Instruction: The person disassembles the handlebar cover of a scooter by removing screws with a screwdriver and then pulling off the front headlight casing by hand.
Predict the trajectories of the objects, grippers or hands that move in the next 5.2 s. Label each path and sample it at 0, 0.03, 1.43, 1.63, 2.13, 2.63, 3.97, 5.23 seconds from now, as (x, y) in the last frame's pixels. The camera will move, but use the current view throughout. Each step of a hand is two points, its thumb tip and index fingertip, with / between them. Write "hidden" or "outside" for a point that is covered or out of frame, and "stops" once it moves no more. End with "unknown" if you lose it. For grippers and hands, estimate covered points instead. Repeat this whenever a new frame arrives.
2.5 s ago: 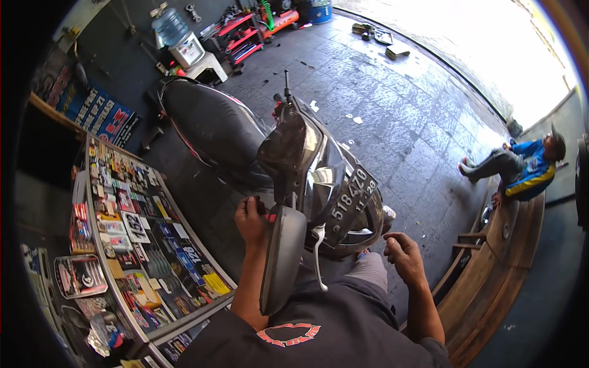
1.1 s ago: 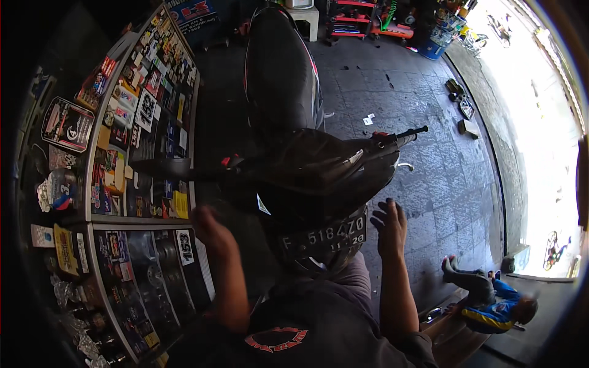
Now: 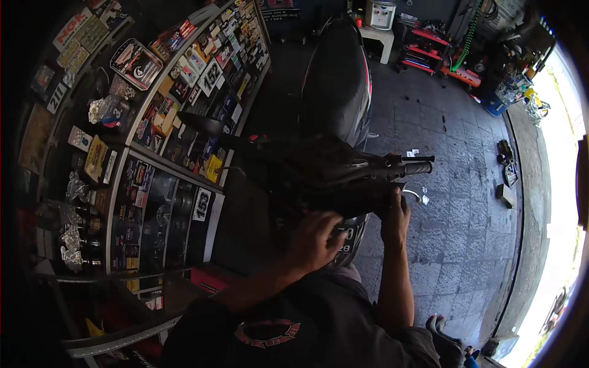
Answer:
black front headlight casing: (336, 198) (330, 198) (281, 183) (278, 184) (248, 173) (243, 171) (262, 175) (299, 191)
left hand: (340, 228)/(333, 218) (347, 222)/(341, 210) (256, 162)/(250, 161) (251, 173)/(250, 172) (258, 161)/(273, 149) (263, 158)/(274, 151) (270, 155)/(270, 153) (277, 161)/(275, 157)
right hand: (401, 187)/(386, 189) (401, 187)/(386, 188) (300, 213)/(305, 192) (282, 196)/(284, 171) (287, 190)/(287, 169) (300, 201)/(300, 182) (369, 206)/(353, 192) (333, 245)/(337, 227)

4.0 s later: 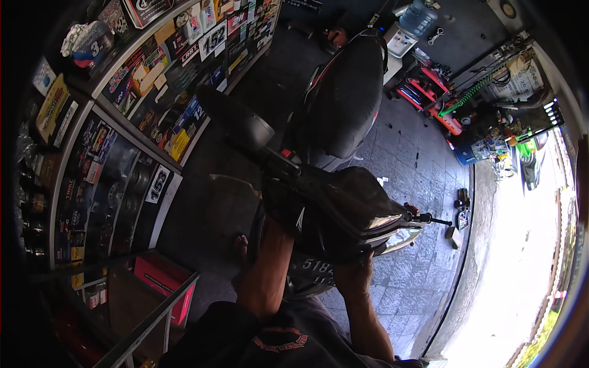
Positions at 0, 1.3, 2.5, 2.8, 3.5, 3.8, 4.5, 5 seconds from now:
left hand: (269, 167)/(273, 165) (267, 170)/(268, 166) (268, 172)/(276, 165) (265, 177)/(275, 161) (272, 174)/(284, 164) (282, 175)/(284, 163) (276, 168)/(285, 165) (288, 172)/(288, 160)
right hand: (374, 248)/(356, 229) (320, 275)/(326, 257) (366, 243)/(346, 222) (364, 244)/(343, 225) (365, 247)/(347, 228) stops

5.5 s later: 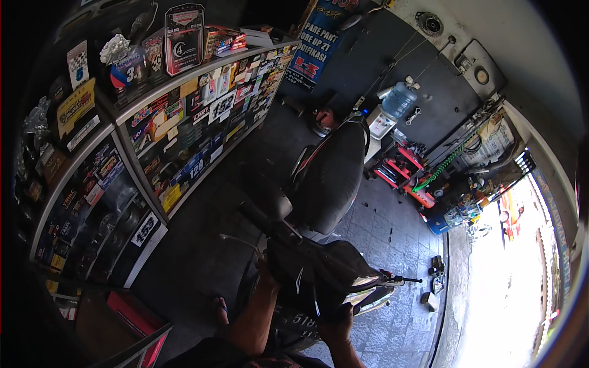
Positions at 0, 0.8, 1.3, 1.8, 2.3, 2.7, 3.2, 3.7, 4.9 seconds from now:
left hand: (276, 240)/(287, 233) (274, 242)/(270, 241) (288, 246)/(284, 239) (281, 242)/(285, 235) (290, 244)/(286, 238) (269, 246)/(273, 240) (276, 241)/(284, 240) (269, 245)/(279, 235) (294, 253)/(290, 243)

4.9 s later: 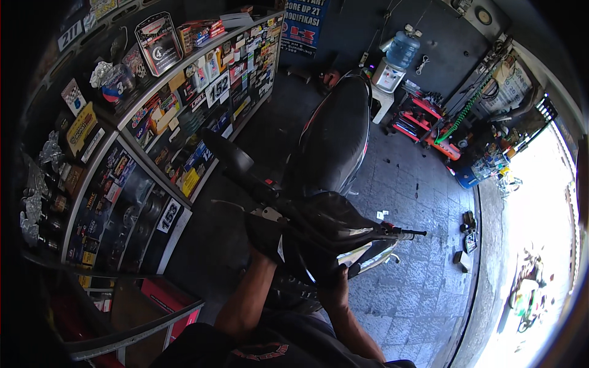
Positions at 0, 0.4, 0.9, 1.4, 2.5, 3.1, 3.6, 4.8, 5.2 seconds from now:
black front headlight casing: (308, 257) (307, 256) (306, 257) (307, 257) (306, 262) (306, 276) (312, 293) (312, 326) (187, 366)
right hand: (348, 265)/(330, 252) (346, 265)/(328, 254) (346, 264)/(327, 251) (348, 263)/(328, 252) (348, 266)/(329, 261) (352, 278)/(332, 282) (357, 289)/(344, 294) (375, 326)/(377, 314) (200, 360)/(200, 357)

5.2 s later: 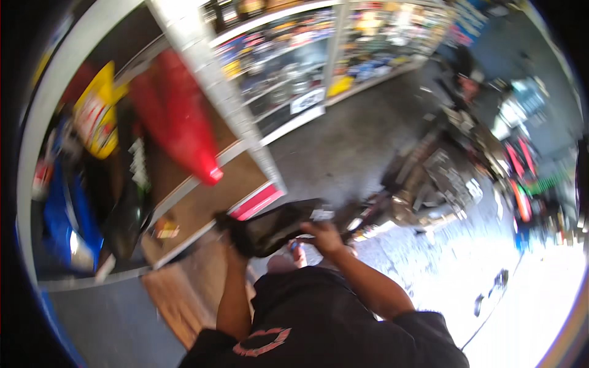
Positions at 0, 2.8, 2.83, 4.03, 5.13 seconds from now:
left hand: (227, 229)/(237, 218) (459, 200)/(456, 202) (462, 198)/(458, 200) (486, 187)/(484, 189) (481, 184)/(480, 184)
right hand: (306, 223)/(302, 222) (433, 281)/(431, 281) (433, 279)/(431, 278) (417, 273)/(414, 273) (427, 274)/(425, 274)

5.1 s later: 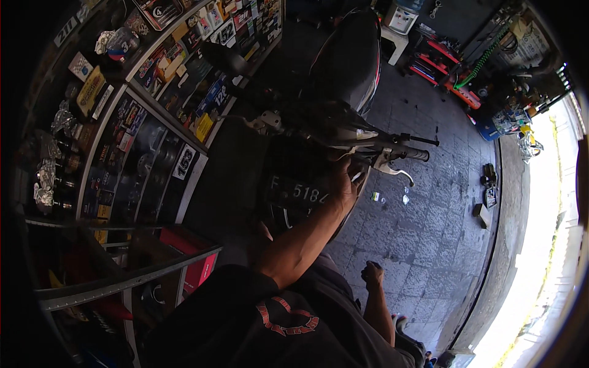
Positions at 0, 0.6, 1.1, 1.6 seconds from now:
left hand: (351, 157)/(352, 156) (339, 159)/(343, 162) (336, 161)/(340, 159) (310, 181)/(312, 174)
right hand: (368, 260)/(366, 260) (356, 269)/(356, 271) (364, 231)/(360, 232) (375, 222)/(372, 217)

